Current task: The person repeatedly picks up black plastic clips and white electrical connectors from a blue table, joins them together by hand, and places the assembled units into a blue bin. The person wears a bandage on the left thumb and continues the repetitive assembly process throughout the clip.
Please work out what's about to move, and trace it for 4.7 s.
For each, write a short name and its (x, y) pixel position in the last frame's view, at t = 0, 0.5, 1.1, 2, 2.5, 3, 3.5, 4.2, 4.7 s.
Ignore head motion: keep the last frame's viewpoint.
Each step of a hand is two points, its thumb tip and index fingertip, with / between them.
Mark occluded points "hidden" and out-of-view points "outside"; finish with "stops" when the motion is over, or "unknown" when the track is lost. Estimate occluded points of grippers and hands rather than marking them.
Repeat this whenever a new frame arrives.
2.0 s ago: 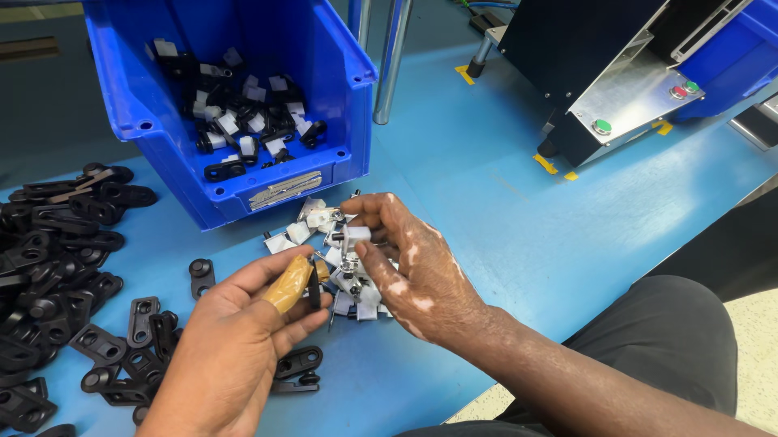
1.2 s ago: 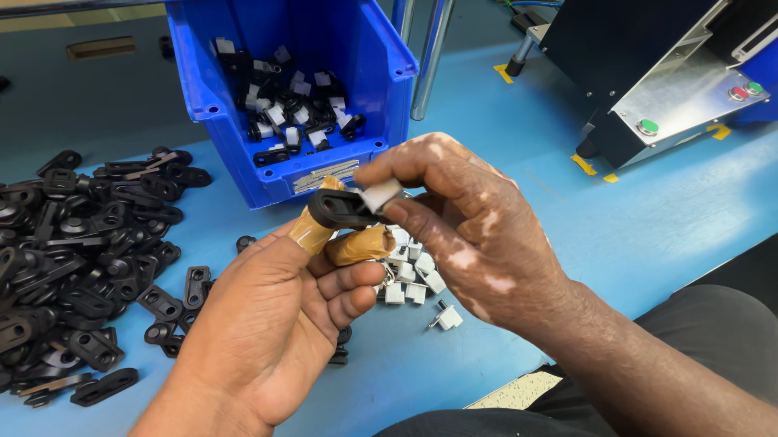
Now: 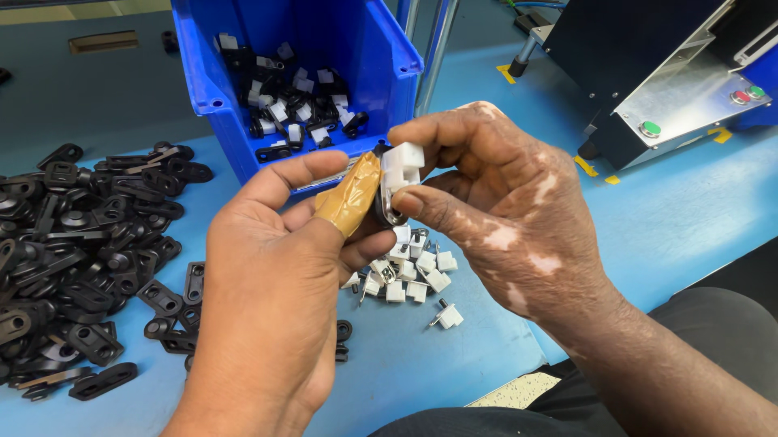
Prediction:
black plastic clip: (384, 200) (377, 221) (385, 212) (380, 211) (377, 211) (424, 195) (380, 246) hidden hidden
white electrical connector: (402, 165) (405, 170) (437, 167) (424, 213) (401, 225) (408, 250) (390, 262) hidden hidden
black plastic clip: hidden hidden hidden hidden hidden hidden hidden (263, 268) (303, 268)
left hand: (354, 188)/(346, 170) (364, 156)/(348, 159) (360, 165)/(360, 157) (361, 187)/(352, 163) (360, 158)/(359, 138) (374, 205)/(385, 186) (326, 238)/(368, 230) (261, 255)/(263, 235) (280, 273)/(301, 251)
right hand: (399, 202)/(398, 144) (390, 206)/(416, 149) (410, 205)/(449, 145) (389, 228)/(407, 192) (384, 265)/(423, 214) (362, 311)/(428, 230) (343, 311)/(392, 230) (357, 233)/(357, 205) (346, 231)/(333, 217)

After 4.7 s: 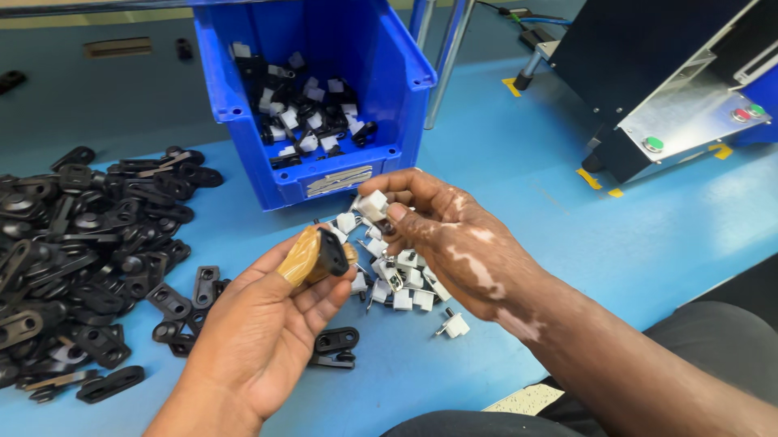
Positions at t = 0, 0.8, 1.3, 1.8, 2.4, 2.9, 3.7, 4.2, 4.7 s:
black plastic clip: (332, 252) (403, 233) (404, 234) (504, 182) (514, 154) (526, 125) (598, 212) (636, 193) (403, 77)
white electrical connector: (373, 205) (395, 196) (423, 183) (468, 170) (575, 123) (521, 127) (514, 194) (576, 193) (388, 102)
left hand: (309, 255)/(329, 235) (374, 225)/(379, 187) (383, 195)/(389, 176) (457, 162)/(436, 147) (511, 112)/(495, 121) (534, 69)/(479, 57) (581, 129)/(535, 99) (586, 168)/(528, 129) (320, 294)/(306, 277)
right hand: (382, 212)/(367, 199) (407, 213)/(397, 188) (413, 223)/(437, 169) (463, 201)/(513, 136) (565, 158)/(590, 122) (532, 153)/(544, 113) (501, 286)/(606, 179) (600, 340)/(662, 183) (493, 159)/(531, 81)

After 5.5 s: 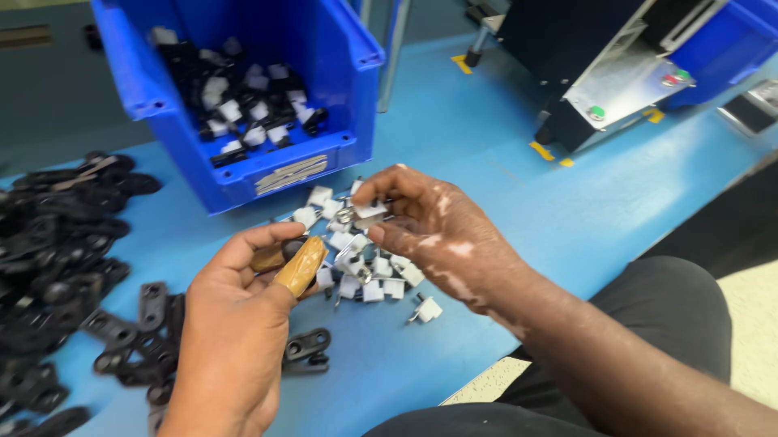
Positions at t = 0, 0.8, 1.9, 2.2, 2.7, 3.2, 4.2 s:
black plastic clip: (293, 250) (366, 241) (422, 280) (423, 305) (422, 282) (414, 274) hidden
white electrical connector: (370, 209) (401, 211) (420, 224) (442, 253) (457, 247) (449, 245) hidden
left hand: (303, 278)/(305, 232) (336, 247)/(358, 222) (400, 285)/(389, 215) (392, 253)/(399, 231) (384, 251)/(406, 240) (381, 258)/(395, 248) (303, 252)/(323, 246)
right hand: (364, 235)/(358, 210) (405, 220)/(394, 191) (424, 258)/(415, 214) (436, 302)/(457, 233) (448, 304)/(481, 236) (440, 302)/(470, 240) outside

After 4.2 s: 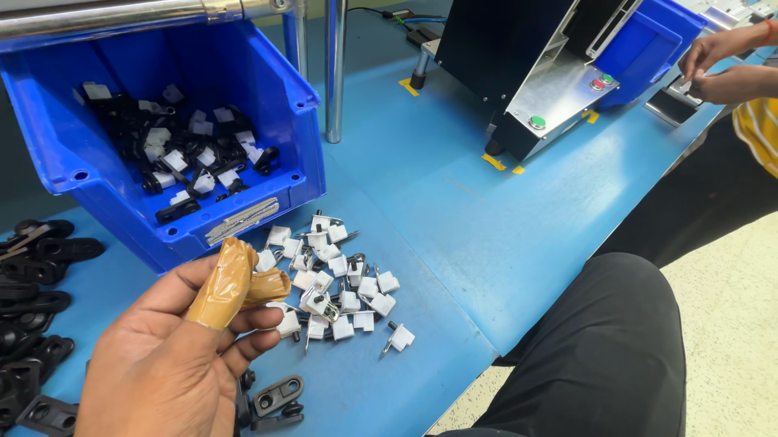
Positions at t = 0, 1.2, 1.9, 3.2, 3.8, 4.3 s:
black plastic clip: hidden hidden hidden (481, 114) (243, 385) (201, 383)
white electrical connector: hidden hidden hidden (528, 61) (255, 334) (204, 349)
left hand: (229, 265)/(253, 259) (225, 262)/(256, 262) (209, 267)/(244, 265) (221, 317)/(260, 311) (203, 367)/(248, 351) (149, 398)/(200, 378)
right hand: (662, 17)/outside (622, 109)/(610, 121) (611, 120)/(603, 139) (562, 93)/(555, 51) (205, 398)/(203, 302) unknown

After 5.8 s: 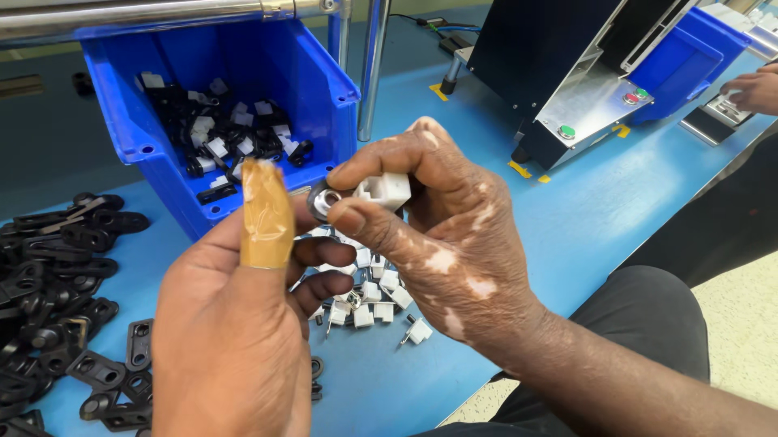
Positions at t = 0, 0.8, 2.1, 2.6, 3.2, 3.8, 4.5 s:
black plastic clip: (322, 200) (292, 196) hidden hidden hidden hidden hidden
white electrical connector: (385, 191) (329, 214) (375, 312) (154, 124) stops
handful of white connectors: hidden hidden (524, 215) (524, 215) (411, 199) (287, 272) hidden
handful of black clips: hidden hidden (177, 365) (177, 365) (177, 365) (151, 375) (202, 413)
left hand: (271, 179)/(327, 212) (270, 191)/(297, 212) (331, 313)/(340, 307) (307, 374)/(310, 339) (318, 376)/(307, 334) (264, 372)/(270, 334) (187, 354)/(159, 332)
right hand: (338, 225)/(345, 190) (305, 231)/(316, 199) (360, 342)/(358, 292) (453, 218)/(497, 158) (414, 205)/(418, 190) (299, 281)/(291, 248) (286, 309)/(286, 290)

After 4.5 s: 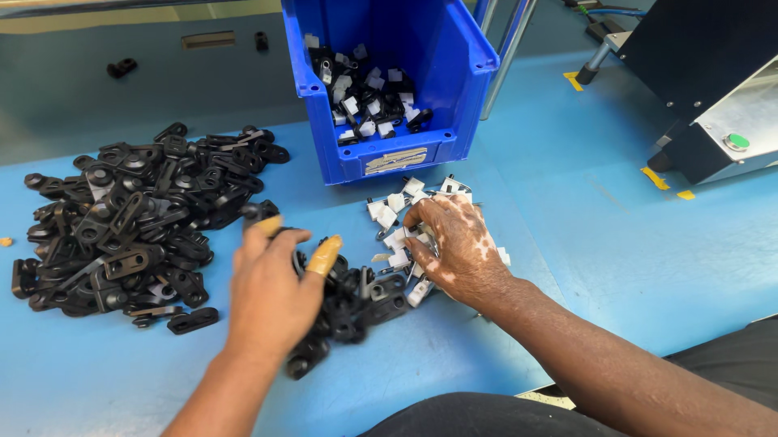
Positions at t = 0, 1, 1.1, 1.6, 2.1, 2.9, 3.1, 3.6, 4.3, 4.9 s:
white electrical connector: (422, 233) (456, 202) (444, 205) (424, 221) (432, 226) (431, 226) (431, 221) (445, 226) (446, 228) (452, 225)
handful of black clips: (331, 310) (308, 285) stops
black plastic clip: (193, 320) (193, 320) (193, 320) (193, 320) (193, 320) (180, 304) (250, 269) hidden hidden hidden
left hand: (322, 260)/(304, 237) (272, 251)/(280, 223) (273, 266)/(282, 237) (269, 202)/(257, 173) (322, 221)/(327, 191) (182, 320)/(188, 296) (209, 300)/(225, 270) (186, 278)/(185, 247) (217, 269)/(215, 262) (259, 227)/(259, 209)
right hand: (408, 246)/(410, 229) (463, 197)/(451, 192) (452, 195)/(437, 192) (422, 224)/(418, 210) (429, 227)/(426, 218) (430, 224)/(425, 218) (427, 220)/(422, 213) (443, 222)/(435, 218) (446, 225)/(438, 220) (449, 220)/(441, 216)

